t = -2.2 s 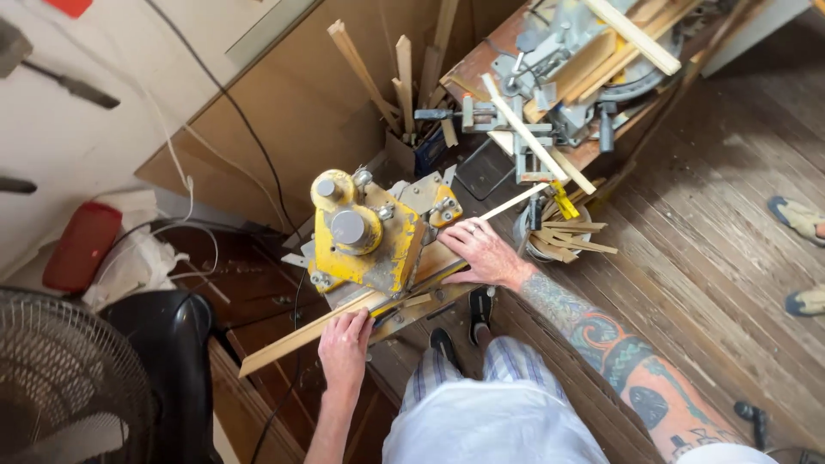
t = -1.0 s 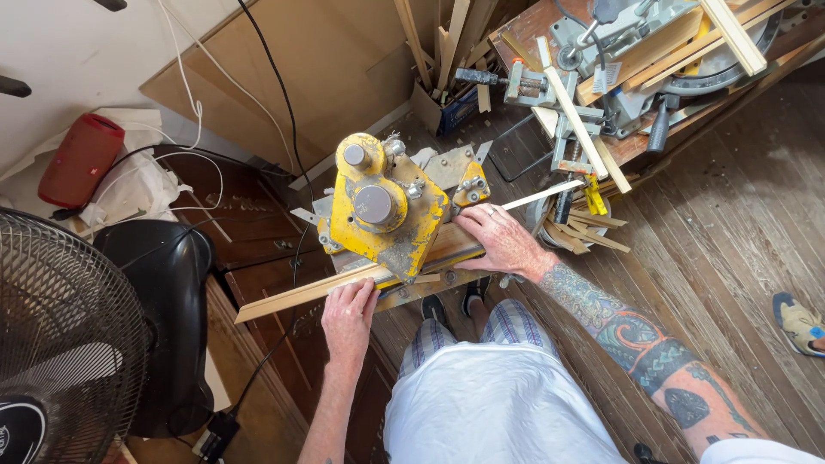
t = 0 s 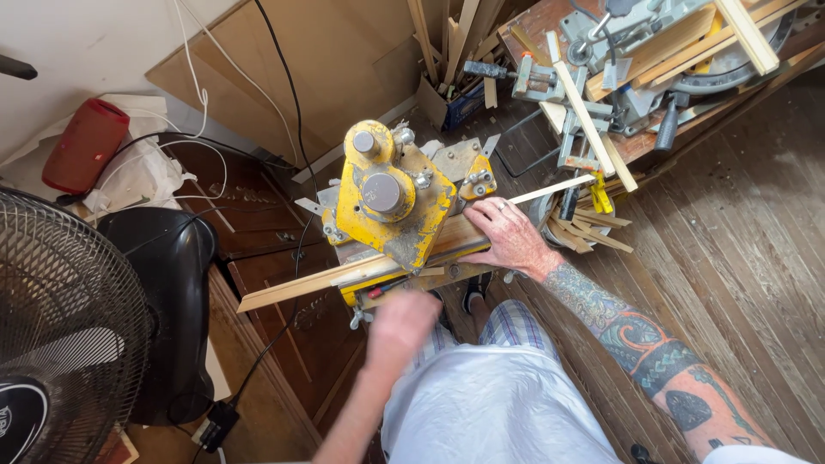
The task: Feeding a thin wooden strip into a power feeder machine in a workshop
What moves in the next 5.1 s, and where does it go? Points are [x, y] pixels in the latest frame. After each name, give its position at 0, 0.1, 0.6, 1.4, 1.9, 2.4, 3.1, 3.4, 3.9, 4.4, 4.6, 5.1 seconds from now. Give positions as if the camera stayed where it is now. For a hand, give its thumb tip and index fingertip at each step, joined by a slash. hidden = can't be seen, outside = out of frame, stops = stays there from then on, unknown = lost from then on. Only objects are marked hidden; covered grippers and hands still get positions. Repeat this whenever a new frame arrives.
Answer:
left hand: [429, 311]/[434, 299] [483, 315]/[490, 287] [486, 258]/[466, 221] [482, 291]/[480, 253] [376, 295]/[378, 285] [375, 287]/[377, 283] [376, 284]/[374, 281] [377, 286]/[378, 286] [377, 286]/[377, 284] [411, 308]/[418, 305] [483, 284]/[479, 245] [493, 260]/[479, 218]
right hand: [458, 259]/[465, 212] [458, 256]/[464, 212] [469, 244]/[464, 210] [464, 252]/[462, 211] [457, 265]/[464, 214] [456, 266]/[463, 215] [459, 260]/[469, 215] [459, 259]/[464, 213] [457, 266]/[463, 216] [458, 263]/[462, 213] [467, 245]/[465, 213] [475, 235]/[466, 210]

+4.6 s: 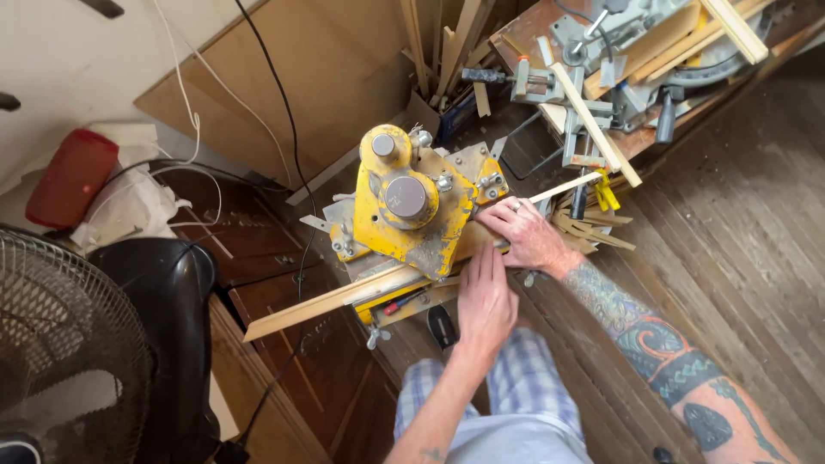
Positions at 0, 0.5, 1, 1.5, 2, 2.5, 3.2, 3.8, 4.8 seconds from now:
left hand: [505, 289]/[498, 249] [512, 264]/[495, 222] [513, 265]/[490, 221] [513, 265]/[487, 221] [490, 313]/[485, 288] [422, 320]/[400, 292] [430, 317]/[402, 292] [449, 331]/[432, 295] [518, 263]/[499, 225]
right hand: [482, 251]/[479, 218] [491, 240]/[479, 215] [489, 237]/[480, 212] [487, 237]/[480, 212] [480, 263]/[478, 213] [478, 268]/[482, 217] [484, 266]/[481, 217] [476, 265]/[480, 216] [497, 228]/[481, 213]

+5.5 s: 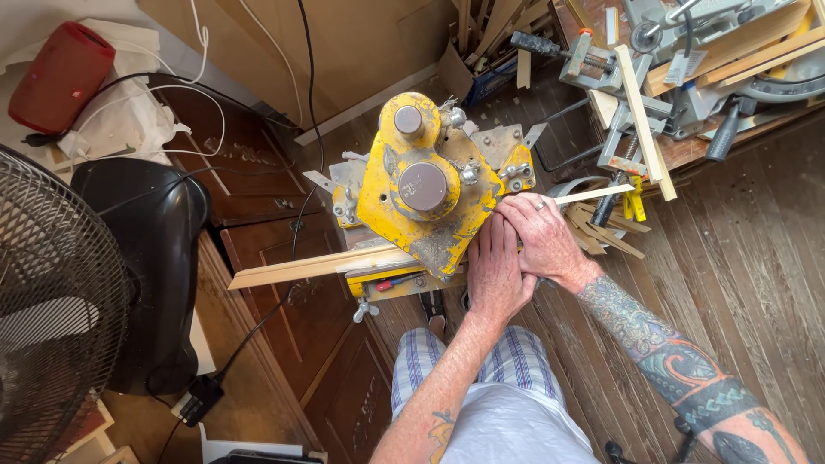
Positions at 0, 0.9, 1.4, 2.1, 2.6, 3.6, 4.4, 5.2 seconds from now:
left hand: [527, 273]/[509, 220] [527, 272]/[510, 220] [421, 309]/[423, 293] [392, 284]/[401, 271] [393, 281]/[399, 275] [390, 282]/[397, 275] [510, 299]/[513, 266] [528, 262]/[514, 216]
right hand: [502, 232]/[497, 206] [500, 231]/[498, 208] [486, 266]/[498, 212] [485, 265]/[498, 212] [483, 266]/[499, 213] [482, 263]/[495, 213] [498, 250]/[496, 210] [505, 235]/[503, 208]

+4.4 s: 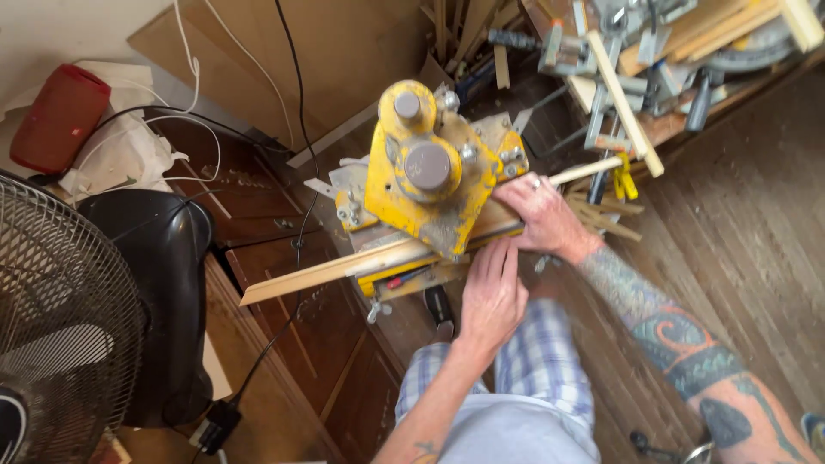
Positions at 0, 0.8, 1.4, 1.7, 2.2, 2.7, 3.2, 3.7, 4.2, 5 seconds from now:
left hand: [517, 276]/[516, 243] [529, 241]/[510, 198] [526, 246]/[505, 199] [526, 248]/[503, 199] [526, 247]/[503, 199] [527, 249]/[503, 200] [527, 248]/[503, 196] [482, 304]/[483, 281] [408, 274]/[415, 258] [405, 273]/[414, 261]
right hand: [499, 233]/[492, 193] [503, 218]/[498, 192] [501, 216]/[497, 191] [501, 215]/[498, 192] [501, 218]/[497, 193] [500, 219]/[495, 191] [495, 219]/[495, 191] [486, 242]/[495, 192] stops

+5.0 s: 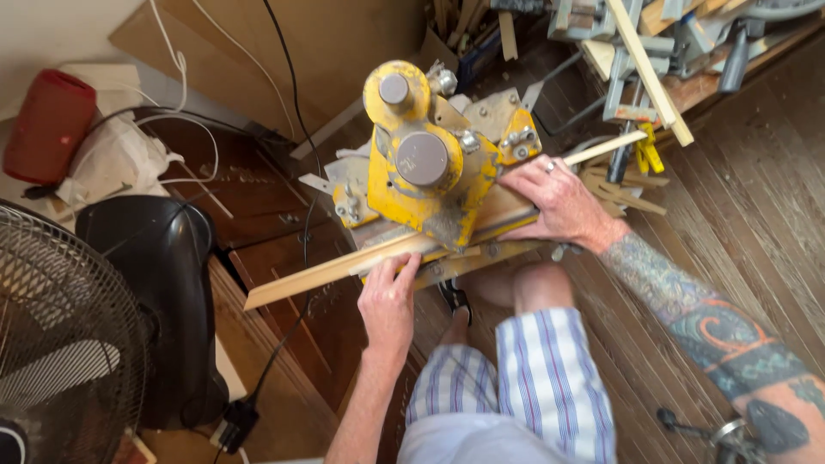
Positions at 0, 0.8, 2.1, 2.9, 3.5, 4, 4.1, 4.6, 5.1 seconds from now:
left hand: [409, 272]/[418, 258] [410, 272]/[417, 258] [534, 238]/[514, 184] [535, 235]/[513, 182] [533, 226]/[516, 186] [522, 238]/[526, 196] [527, 278]/[536, 240] [443, 289]/[422, 254] [445, 289]/[422, 255]
right hand: [499, 238]/[503, 184] [494, 238]/[501, 183] [508, 213]/[507, 179] [506, 213]/[505, 175] [505, 210]/[503, 181] [504, 202]/[502, 180] [501, 222]/[503, 178] [496, 235]/[504, 180] [496, 236]/[502, 179]

